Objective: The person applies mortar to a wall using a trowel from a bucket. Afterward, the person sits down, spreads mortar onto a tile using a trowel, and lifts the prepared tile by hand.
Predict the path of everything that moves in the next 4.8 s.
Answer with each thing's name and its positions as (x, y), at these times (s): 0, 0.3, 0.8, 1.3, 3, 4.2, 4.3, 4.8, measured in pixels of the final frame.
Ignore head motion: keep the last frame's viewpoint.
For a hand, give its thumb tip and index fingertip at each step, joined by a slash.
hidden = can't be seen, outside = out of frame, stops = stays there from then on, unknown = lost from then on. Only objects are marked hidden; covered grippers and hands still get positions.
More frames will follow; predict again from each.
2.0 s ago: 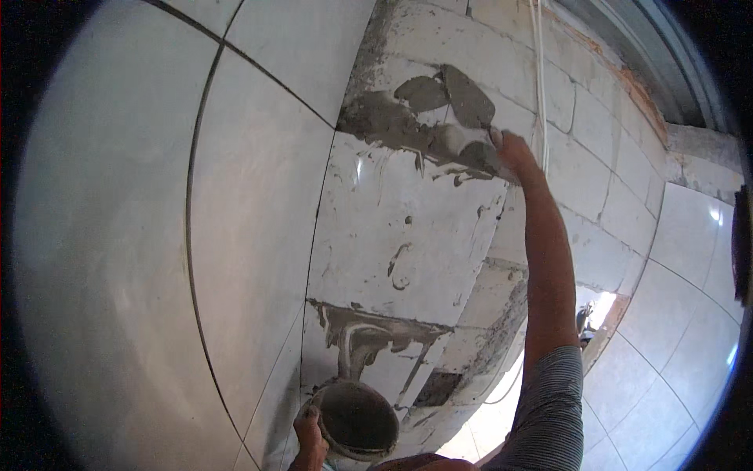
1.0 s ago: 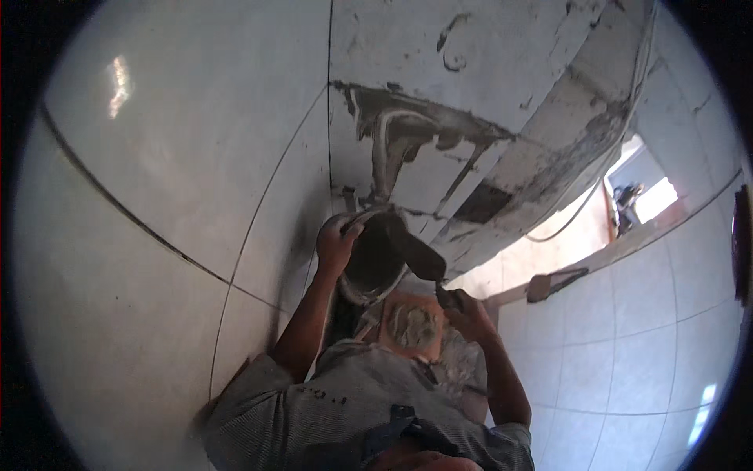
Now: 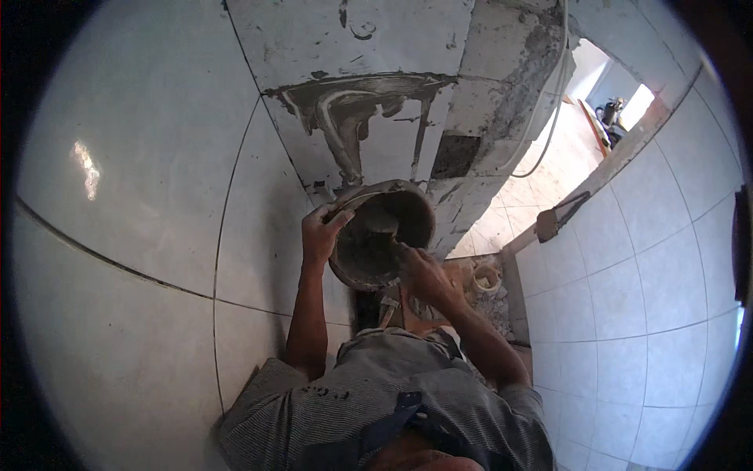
mortar bucket: (380, 235) (374, 234) (383, 231) (376, 240) (393, 232) (377, 201) (377, 204) (380, 214)
pointed steel trowel: (381, 223) (384, 219) (400, 227) (394, 253) (392, 252) hidden hidden hidden
left hand: (349, 212)/(344, 211) (336, 211)/(333, 210) (347, 207)/(347, 208) (344, 211)/(341, 214) (359, 180)/(359, 190) (305, 184)/(307, 182) (311, 187)/(311, 185) (320, 194)/(319, 193)
right hand: (406, 273)/(398, 246) (409, 271)/(404, 243) (427, 273)/(418, 251) (427, 279)/(418, 264) (425, 302)/(420, 285) outside outside outside

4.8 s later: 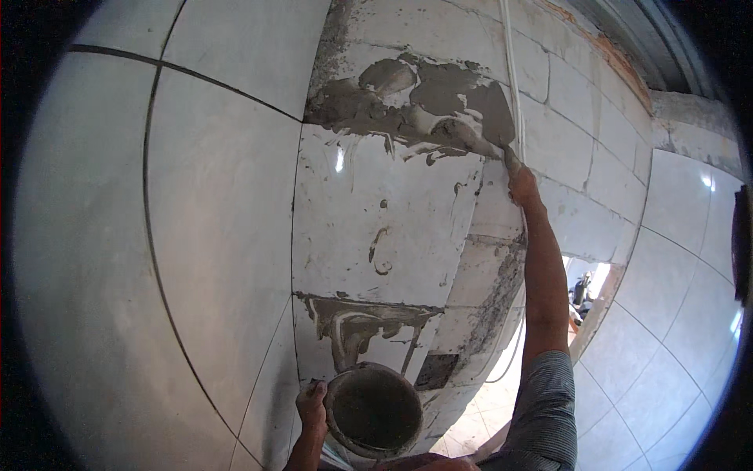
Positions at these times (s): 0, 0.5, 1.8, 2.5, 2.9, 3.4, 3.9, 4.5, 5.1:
mortar bucket: (373, 410) (379, 426) (373, 428) (376, 406) (370, 420) (368, 434) (362, 439) (354, 438) (376, 441)
pointed steel trowel: (499, 121) (506, 224) (412, 449) (384, 426) (444, 303) (531, 144) (484, 124) (551, 191) (437, 430)
left hand: (325, 385)/(323, 384) (346, 392)/(343, 391) (358, 399)/(356, 398) (345, 402)/(342, 398) (324, 406)/(323, 403) (325, 416)/(325, 415) (323, 418)/(321, 419) (327, 417)/(323, 418) (354, 414)/(347, 421)
right hand: (509, 167)/(511, 165) (523, 267)/(513, 281) (455, 462)/(444, 451) outside/(404, 458) (465, 375)/(475, 358) (526, 200)/(529, 198) (510, 172)/(510, 174) (554, 227)/(557, 232) (457, 464)/(467, 451)

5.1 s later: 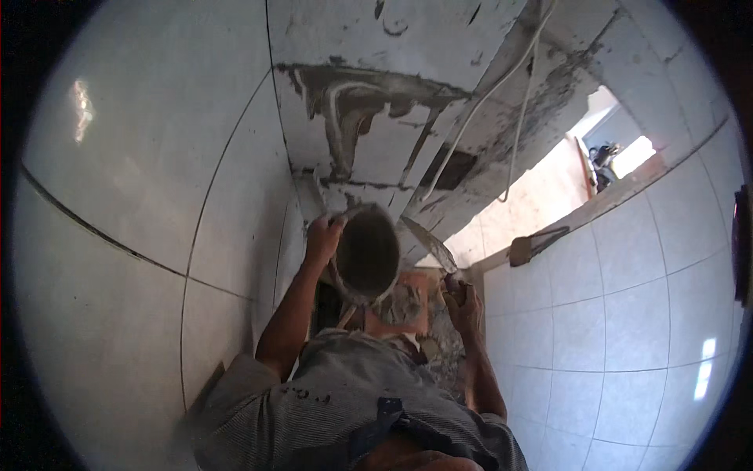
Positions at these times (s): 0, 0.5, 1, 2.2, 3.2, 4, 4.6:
mortar bucket: (366, 253) (372, 246) (390, 247) (398, 245) (407, 227) (381, 242) (364, 232)
pointed steel trowel: (434, 248) (449, 304) (431, 297) (417, 263) (399, 264) outside hidden
left hand: (343, 219)/(336, 227) (332, 198)/(336, 203) (360, 204)/(363, 208) (387, 207)/(385, 205) (384, 250)/(382, 244) (329, 225)/(332, 228) (319, 234)/(325, 229)
right hand: (448, 295)/(462, 282) (471, 339)/(478, 327) (464, 335)/(461, 335) (432, 308)/(436, 292) (398, 305)/(395, 293) (559, 57)/(561, 36) unknown

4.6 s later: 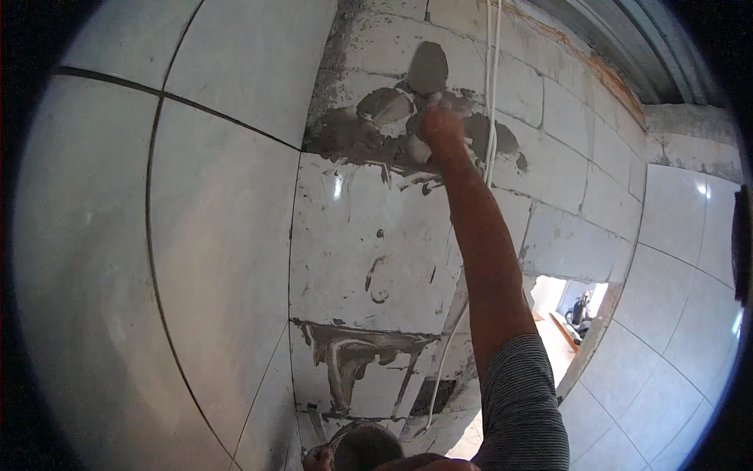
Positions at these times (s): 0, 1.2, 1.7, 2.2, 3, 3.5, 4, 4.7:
mortar bucket: (367, 449) (352, 464) (363, 463) (374, 453) (381, 446) stops
pointed steel trowel: (428, 72) outside (384, 469) (380, 463) (381, 438) (393, 451) (394, 445) (371, 465)
left hand: (326, 449)/(331, 446) (334, 442)/(333, 444) (337, 439)/(337, 442) (335, 429)/(337, 432) (340, 428)/(340, 433) (337, 425)/(340, 424) (341, 424)/(344, 420) (366, 429)/(364, 425)
right hand: (427, 122)/(433, 111) outside outside outside outside/(403, 459) outside/(407, 465) outside/(417, 459) outside

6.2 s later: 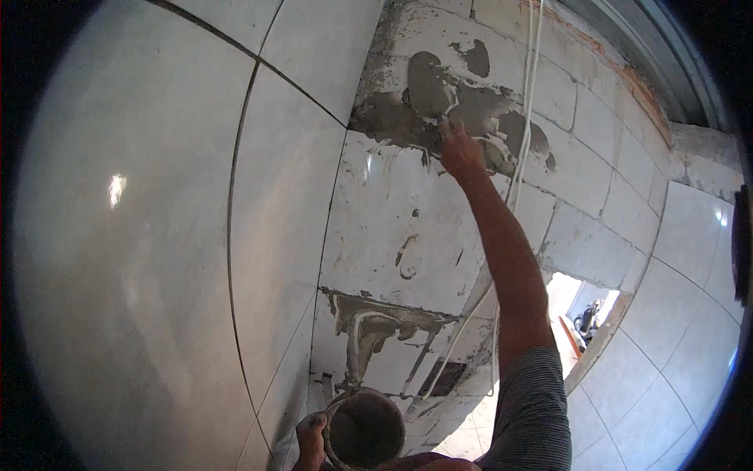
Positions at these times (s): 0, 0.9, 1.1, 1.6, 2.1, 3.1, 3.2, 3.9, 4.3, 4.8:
mortar bucket: (364, 431) (376, 415) (375, 422) (393, 434) (401, 446) (411, 407) (410, 407) (385, 421) (380, 424) (371, 426)
pointed steel trowel: (428, 87) (423, 442) (459, 451) (446, 463) (442, 447) (381, 431) (383, 423) (460, 277) (460, 68) (411, 77)
left hand: (323, 416)/(325, 423) (336, 393)/(339, 397) (338, 398)/(341, 401) (353, 403)/(357, 406) (398, 412)/(395, 416) (367, 403)/(367, 404) (362, 407)/(360, 408) (332, 412)/(336, 412) (328, 412)/(330, 419) (325, 418)/(327, 421)
right hand: (447, 151)/(449, 121) (478, 461)/(470, 454) (503, 469)/(499, 459) outside (491, 461)/(487, 447) outside (391, 468)/outside (467, 365)/(464, 349) (469, 129)/(478, 111) (438, 134)/(445, 123)

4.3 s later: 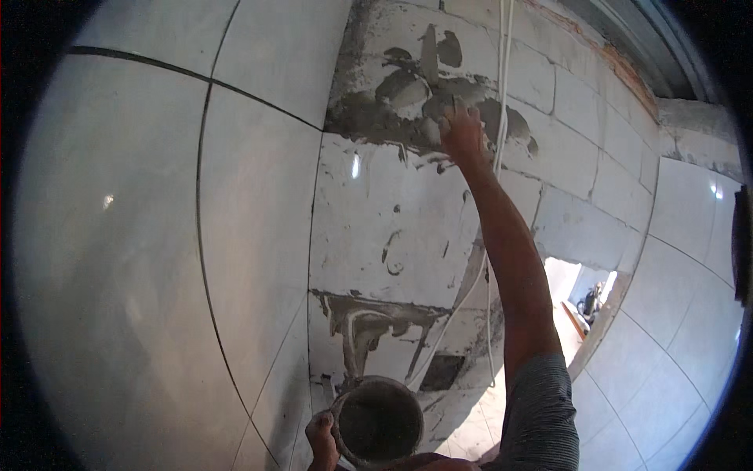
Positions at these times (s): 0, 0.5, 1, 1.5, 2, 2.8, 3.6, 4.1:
mortar bucket: (378, 422) (374, 428) (365, 452) outside outside outside outside outside
pointed steel trowel: (431, 59) (382, 73) (443, 354) outside outside outside outside outside
left hand: (327, 412)/(330, 419) (324, 419)/(327, 421) (329, 427)/(330, 430) (365, 451)/(365, 454) outside outside outside outside
right hand: (445, 119)/(453, 100) (415, 127)/(421, 116) (467, 411)/(453, 401) outside outside unknown

